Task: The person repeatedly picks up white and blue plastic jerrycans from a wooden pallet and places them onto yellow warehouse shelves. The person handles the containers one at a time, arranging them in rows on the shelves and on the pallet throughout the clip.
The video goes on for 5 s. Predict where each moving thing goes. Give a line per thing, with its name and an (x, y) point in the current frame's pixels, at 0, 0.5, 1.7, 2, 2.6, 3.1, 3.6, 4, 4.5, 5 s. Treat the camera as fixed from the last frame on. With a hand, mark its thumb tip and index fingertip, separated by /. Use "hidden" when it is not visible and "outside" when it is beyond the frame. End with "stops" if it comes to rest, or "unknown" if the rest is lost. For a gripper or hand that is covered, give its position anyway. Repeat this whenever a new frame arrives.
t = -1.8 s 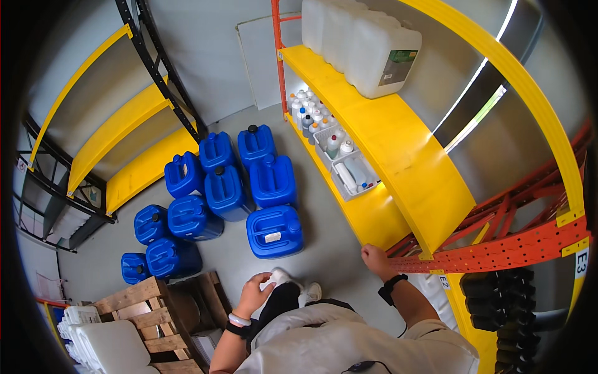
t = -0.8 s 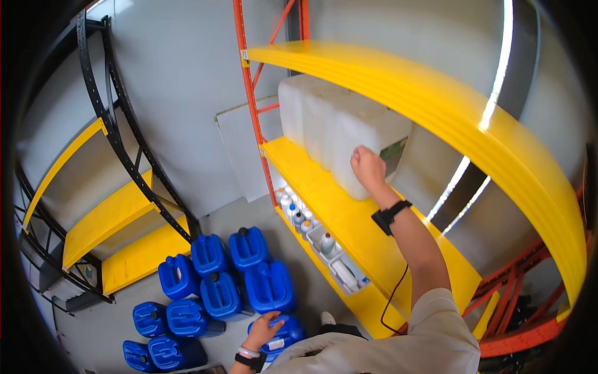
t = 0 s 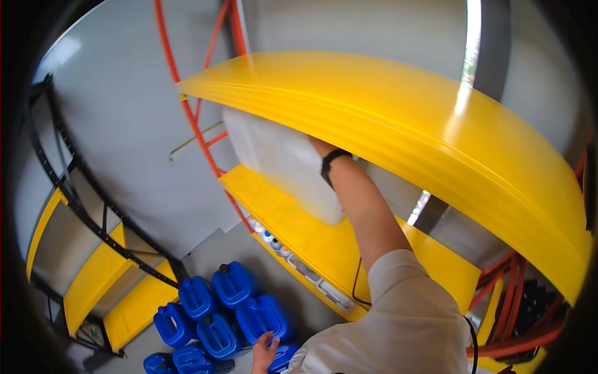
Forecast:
large white jerrycan with white cap and green label: (318, 182) (332, 203) (246, 341) (251, 372) outside outside hidden hidden hidden hidden
left hand: (279, 340)/(272, 333) (262, 308)/(261, 301) (210, 359)/(222, 354) outside outside unknown
right hand: (316, 122)/(320, 115) (329, 162)/(333, 156) (255, 356)/(254, 347) outside outside unknown

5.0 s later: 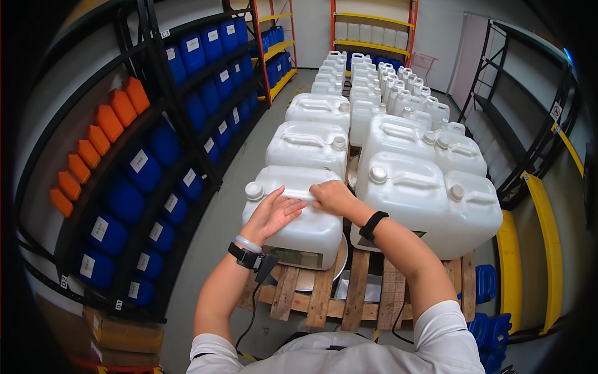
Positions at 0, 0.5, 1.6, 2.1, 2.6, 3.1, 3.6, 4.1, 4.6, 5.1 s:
large white jerrycan with white cap and green label: (294, 217) (295, 214) (294, 213) (297, 216) (300, 234) (301, 234) (305, 233) (312, 234) (315, 236) (317, 238)
left hand: (283, 187)/(296, 197) (295, 206)/(297, 203) (299, 242)/(292, 217) (299, 247)/(295, 220) (308, 271)/(303, 243) (309, 269)/(304, 241) (315, 288)/(305, 265) (223, 351)/(219, 346) (188, 326)/(185, 319) (178, 269)/(179, 264)
right hand: (316, 201)/(321, 194) (318, 200)/(322, 193) (319, 199)/(323, 194) (319, 205)/(315, 193) (324, 225)/(319, 212) (323, 222)/(321, 211) (328, 219)/(325, 208) (332, 214)/(343, 202) (343, 218)/(354, 199) (348, 238)/(359, 215)

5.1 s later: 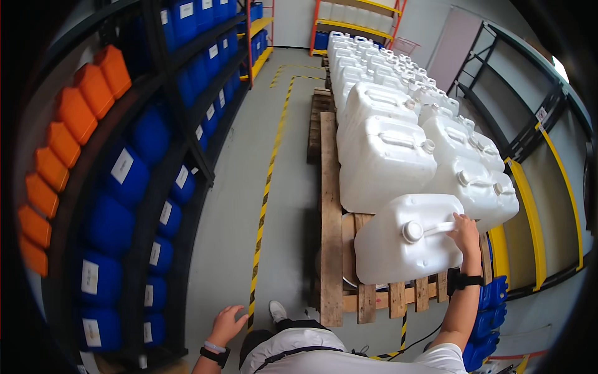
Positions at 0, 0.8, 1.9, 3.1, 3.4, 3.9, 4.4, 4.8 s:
large white jerrycan with white cap and green label: (411, 238) (419, 238) (419, 238) (419, 238) (419, 238) (419, 238) (419, 238) (425, 237)
large white uncapped jerrycan with torn label: (386, 164) (386, 164) (393, 163) (347, 140) (363, 161) (391, 185) (397, 176) (396, 173)
left hand: (247, 316)/(242, 308) (238, 200)/(240, 194) (303, 129)/(308, 129) (321, 132)/(338, 131) (316, 144)/(341, 143) (342, 174)/(363, 169) (355, 154)/(377, 144) (394, 160)/(403, 158)
right hand: (449, 235)/(455, 214) (409, 166)/(417, 156) (411, 164)/(411, 168) (347, 136)/(349, 138) (366, 146)/(360, 145) (401, 179)/(395, 176) (444, 208)/(456, 204) (432, 244)/(432, 255)

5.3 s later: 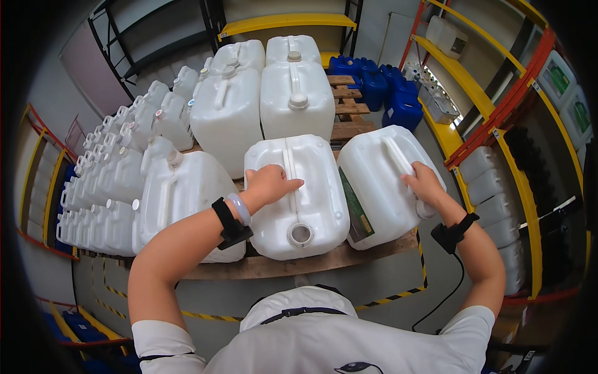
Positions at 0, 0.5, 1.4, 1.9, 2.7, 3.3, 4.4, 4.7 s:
large white jerrycan with white cap and green label: (388, 187) (406, 192) (314, 203) stops
large white uncapped jerrycan with torn label: (296, 196) (325, 194) (301, 214) (301, 214) (301, 214) (301, 214) (328, 196) (321, 194)
large white uncapped jerrycan: (187, 204) (187, 204) (187, 204) (191, 209) (221, 207) (229, 197) (224, 194) (222, 195)
left hand: (300, 185)/(280, 190) (334, 183)/(312, 187) (152, 214)/(151, 205) (157, 237)/(154, 229) (155, 246)/(159, 244) (181, 217)/(184, 211) (220, 194)/(213, 198) (221, 184)/(211, 193)
right hand: (404, 177)/(410, 174) (414, 184)/(421, 183) (235, 185)/(235, 169) (172, 206)/(183, 204) (219, 187)/(215, 192) (226, 178)/(226, 184) (343, 202)/(355, 191) (325, 196)/(337, 198)

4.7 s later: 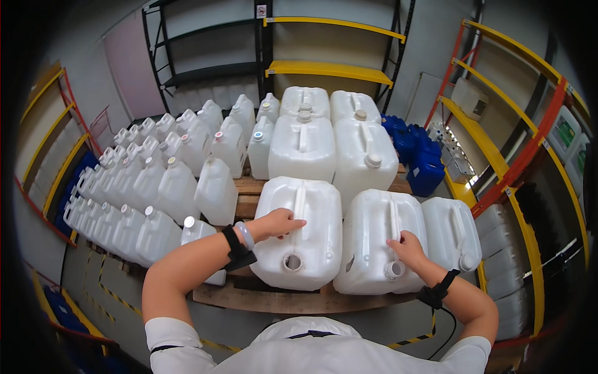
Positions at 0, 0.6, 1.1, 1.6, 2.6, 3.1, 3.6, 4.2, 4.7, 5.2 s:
large white jerrycan with white cap and green label: (450, 236) (450, 236) (450, 236) (450, 236) (437, 244) (425, 239) (405, 236) (401, 239) (391, 239) (391, 239)
large white uncapped jerrycan with torn label: (383, 241) (376, 244) (347, 239) (328, 233) (335, 235) stops
large white uncapped jerrycan: (296, 232) (256, 228) (245, 230) (243, 230) (248, 225) (247, 224) (245, 223) (242, 224) (257, 226) (257, 226)
left hand: (306, 222)/(291, 229) (259, 212)/(246, 221) (242, 213)/(234, 222) (242, 213)/(235, 221) (231, 220)/(230, 219) (231, 218)/(230, 221) (232, 220)/(228, 220) (229, 225)/(219, 209) (300, 297)/(302, 288) (335, 350)/(340, 341)
right hand: (389, 242)/(397, 245) (392, 239)/(393, 241) (354, 232)/(356, 235) (329, 229)/(333, 231) (453, 238)/(457, 236) (430, 232)/(430, 237) (406, 225)/(405, 230) (404, 227)/(401, 227) (428, 264)/(434, 255) (418, 345)/(422, 340)

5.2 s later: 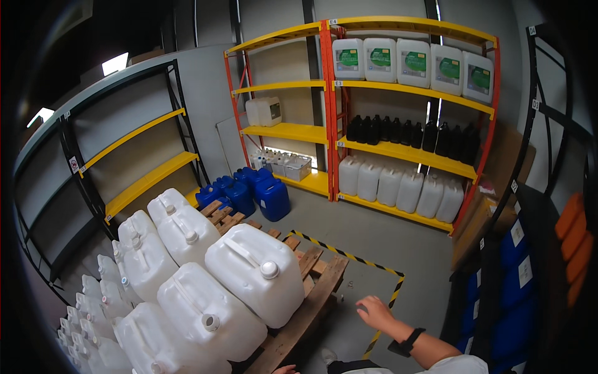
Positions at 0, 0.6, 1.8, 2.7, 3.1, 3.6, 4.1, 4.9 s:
left hand: outside/(295, 366) (360, 341)/(356, 333) (399, 218)/(396, 217) (364, 170)/(360, 172) (337, 158)/(335, 160) (317, 152)/(315, 154) (299, 149)/(296, 150) (273, 147)/(271, 147)
right hand: (359, 311)/(358, 305) (414, 291)/(414, 286) (424, 209)/(423, 208) (371, 162)/(369, 161) (347, 153)/(345, 152) (327, 148)/(326, 147) (303, 143)/(301, 144) (285, 139)/(285, 140)

